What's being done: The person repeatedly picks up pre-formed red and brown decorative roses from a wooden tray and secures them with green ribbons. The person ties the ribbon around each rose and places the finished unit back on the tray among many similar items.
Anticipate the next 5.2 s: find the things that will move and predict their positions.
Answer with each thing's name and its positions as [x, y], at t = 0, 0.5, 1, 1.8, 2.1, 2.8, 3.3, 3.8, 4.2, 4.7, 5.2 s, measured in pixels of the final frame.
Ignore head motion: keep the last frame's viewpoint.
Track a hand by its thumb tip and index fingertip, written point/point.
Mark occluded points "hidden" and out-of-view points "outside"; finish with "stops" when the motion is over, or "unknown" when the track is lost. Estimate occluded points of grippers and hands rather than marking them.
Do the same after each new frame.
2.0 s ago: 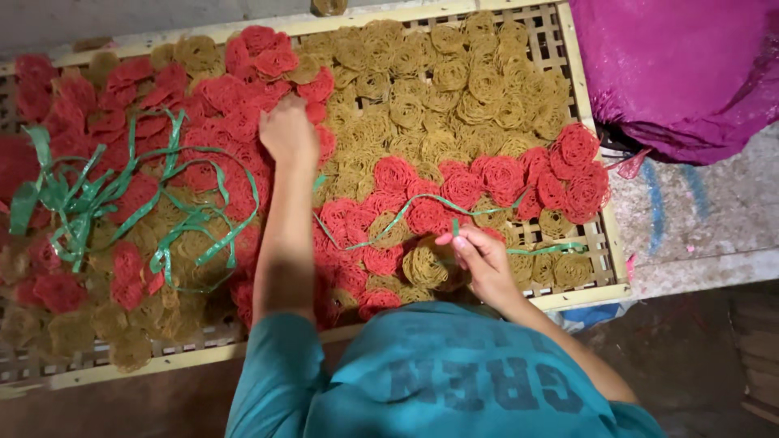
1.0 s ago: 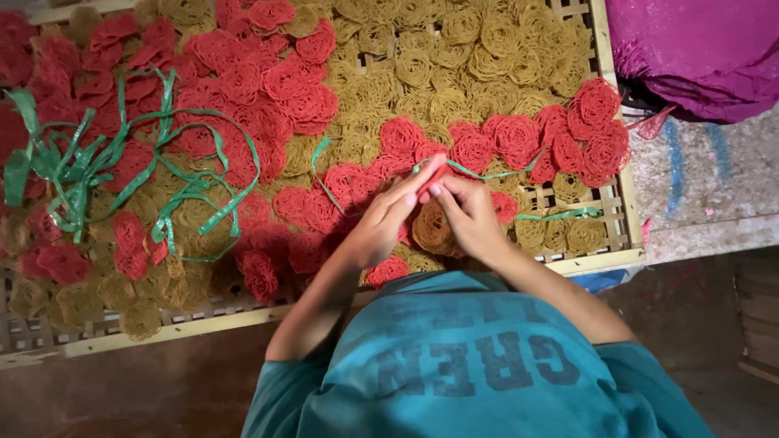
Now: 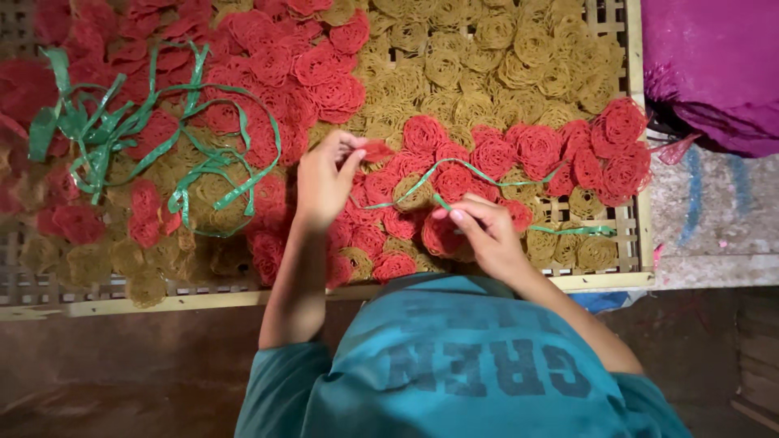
green ribbon strung with roses: [446, 236] [444, 228] [442, 227] [442, 220] [444, 220] [441, 224] [454, 223] [496, 207] [585, 190] [561, 204] [546, 207]
red rose: [374, 152] [427, 170] [444, 196] [434, 218] [437, 217] [435, 223] hidden hidden hidden hidden hidden
red rose: hidden hidden hidden hidden hidden [447, 160] [435, 213] [466, 193] [542, 174] [508, 203] hidden
left hand: [364, 158]/[359, 152] [410, 178]/[400, 172] [431, 205]/[438, 191] [414, 140]/[408, 112] [418, 139]/[413, 92] [427, 169]/[442, 143] [410, 197]/[421, 188] [456, 161]/[482, 153] [465, 127]/[485, 121] [440, 176]/[447, 164] [463, 187]/[468, 175]
right hand: [453, 214]/[440, 215] [444, 190]/[435, 196] [445, 202]/[435, 193] [468, 193]/[454, 202] [461, 191]/[447, 200] [446, 189]/[436, 203] [501, 213]/[497, 195] [567, 200]/[569, 197] [651, 180]/[654, 168] [620, 191]/[626, 177] [487, 199]/[476, 205]

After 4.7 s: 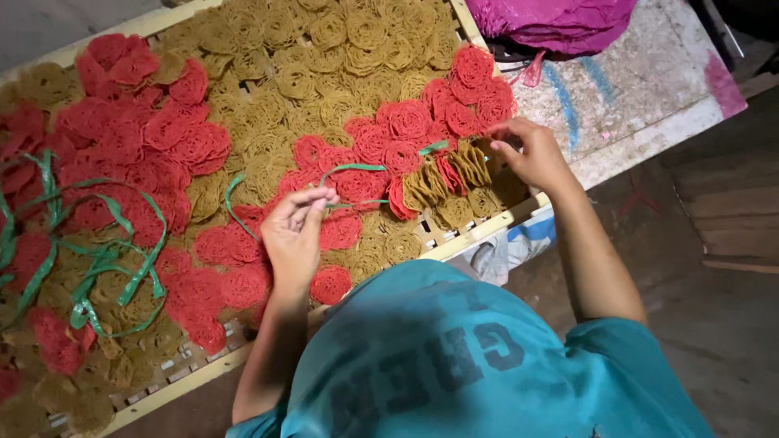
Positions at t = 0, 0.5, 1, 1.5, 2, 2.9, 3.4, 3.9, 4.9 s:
green ribbon strung with roses: [443, 178] [428, 188] [444, 188] [427, 188] [430, 185] [448, 185] [436, 185] stops
brown rose: hidden hidden [250, 123] [313, 177] [343, 196] [395, 224] hidden hidden hidden
brown rose: hidden hidden hidden hidden hidden [262, 115] [326, 167] [327, 168] [338, 176]
left hand: [322, 202]/[322, 188] [348, 202]/[347, 189] [266, 134]/[252, 113] [290, 180]/[306, 164] [322, 204]/[342, 182] [270, 119]/[267, 104] [313, 181]/[326, 156] [318, 188]/[318, 147] [331, 198]/[326, 157]
right hand: [492, 143]/[491, 129] [376, 203]/[370, 212] [388, 186]/[386, 197] [343, 193]/[348, 195] [353, 194]/[348, 189] [396, 196]/[385, 206] [353, 184]/[356, 189] [354, 184]/[362, 191] [352, 183]/[368, 192]

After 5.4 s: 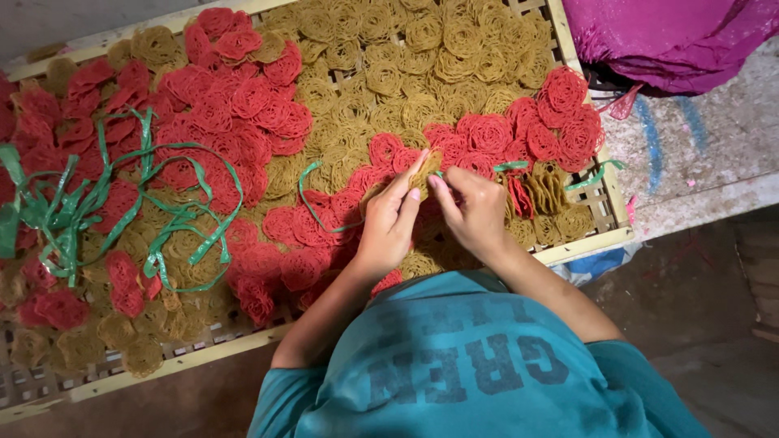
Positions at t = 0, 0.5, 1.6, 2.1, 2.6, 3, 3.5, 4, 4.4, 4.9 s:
green ribbon strung with roses: [520, 193] [517, 194] [511, 197] [510, 196] [507, 206] [513, 203] [509, 203] [508, 200] [509, 206] [519, 205]
brown rose: [425, 172] [432, 183] hidden hidden [436, 226] [437, 225] [431, 225] hidden hidden hidden
brown rose: hidden hidden hidden hidden hidden [351, 112] [404, 171] [422, 195] [429, 221] [439, 220]
left hand: [413, 193]/[422, 155] [415, 191]/[429, 173] [425, 197]/[428, 190] [415, 200]/[412, 204] [400, 169]/[399, 170] [347, 113]/[339, 101] [398, 175]/[398, 162] [416, 186]/[411, 180] [417, 138]/[421, 122] [388, 115]/[394, 104]
right hand: [433, 177]/[452, 192] [429, 198]/[425, 186] [435, 201]/[435, 209] [423, 208]/[423, 200] [433, 195]/[434, 196] [436, 183]/[438, 185] [420, 185]/[426, 182] [440, 191]/[439, 173] [461, 191]/[452, 199] [453, 181]/[447, 186]

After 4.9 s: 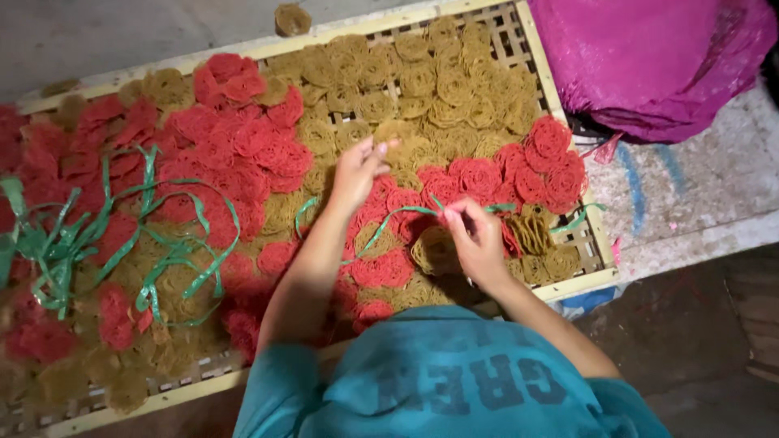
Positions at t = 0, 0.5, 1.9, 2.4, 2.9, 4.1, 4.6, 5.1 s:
brown rose: [394, 140] [427, 188] [421, 208] [427, 236] [426, 241] [421, 243] hidden hidden
brown rose: hidden hidden hidden hidden [354, 133] [404, 198] [414, 200] [424, 225]
left hand: [386, 149]/[391, 139] [409, 210]/[419, 185] [405, 228]/[427, 203] [387, 140]/[393, 118] [356, 139]/[355, 119] [392, 208]/[398, 176] [403, 217]/[411, 185] [408, 225]/[419, 209]
right hand: [448, 213]/[443, 217] [428, 203]/[428, 204] [439, 214]/[442, 202] [457, 208]/[449, 211] [432, 208]/[428, 201] [421, 212]/[427, 209] [416, 215]/[422, 211] [434, 225]/[436, 212]

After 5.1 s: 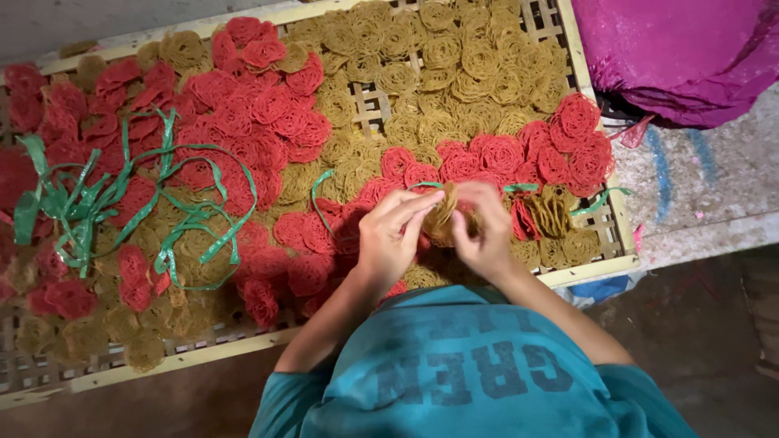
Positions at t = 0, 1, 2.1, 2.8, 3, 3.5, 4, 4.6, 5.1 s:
green ribbon strung with roses: [522, 218] [524, 218] [522, 216] [523, 217] [528, 215] [526, 215] [521, 221] [522, 222] [503, 220]
brown rose: [444, 208] [443, 226] [436, 226] hidden hidden hidden hidden hidden hidden
brown rose: hidden [398, 143] [431, 182] [440, 222] [447, 219] [445, 213] [441, 215] hidden hidden
brown rose: hidden hidden hidden hidden [406, 77] [424, 141] [429, 163] [441, 188] [434, 221]
left hand: [428, 208]/[440, 192] [377, 143]/[386, 137] [414, 196]/[426, 179] [406, 102]/[427, 84] [392, 88]/[412, 66] [402, 148]/[404, 134] [415, 175]/[419, 152] [424, 193]/[433, 180] [427, 209]/[438, 198]
right hand: [454, 209]/[457, 195] [445, 191]/[447, 190] [435, 196]/[442, 195] [467, 204]/[457, 210] [469, 206]/[461, 211] [450, 173]/[454, 174] [446, 179]/[451, 181] [446, 193]/[450, 192] [453, 208]/[443, 183]

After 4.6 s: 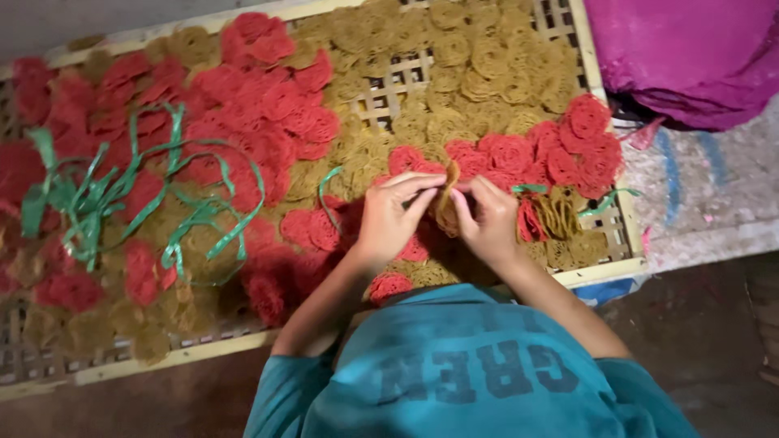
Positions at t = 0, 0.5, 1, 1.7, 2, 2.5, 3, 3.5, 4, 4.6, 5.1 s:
green ribbon strung with roses: [529, 220] [511, 218] [522, 223] [521, 220] [523, 219] [522, 217] [512, 219] [507, 220] [513, 220] [510, 219] [506, 222]
brown rose: [448, 185] [441, 218] [442, 223] [435, 223] hidden hidden hidden hidden hidden hidden hidden
red rose: hidden hidden [280, 103] [415, 178] [429, 179] [434, 201] [438, 220] hidden hidden hidden hidden
red rose: hidden hidden hidden hidden hidden hidden hidden [361, 155] [415, 181] [431, 201] [429, 224]
left hand: [431, 190]/[440, 177] [434, 206]/[446, 195] [286, 104]/[279, 92] [396, 182]/[402, 164] [412, 195]/[422, 176] [415, 204]/[428, 196] [324, 146]/[333, 119] [338, 158]/[336, 157] [402, 201]/[393, 195] [411, 213]/[416, 211] [418, 213]/[425, 211]
right hand: [453, 191]/[457, 189] [461, 205]/[450, 181] [458, 203]/[452, 210] [432, 191]/[436, 192] [433, 193]/[439, 192] [461, 202]/[455, 174] [459, 202]/[453, 213] [421, 200]/[419, 201] [424, 195]/[429, 196] [441, 210]/[437, 206] [462, 211]/[454, 177]

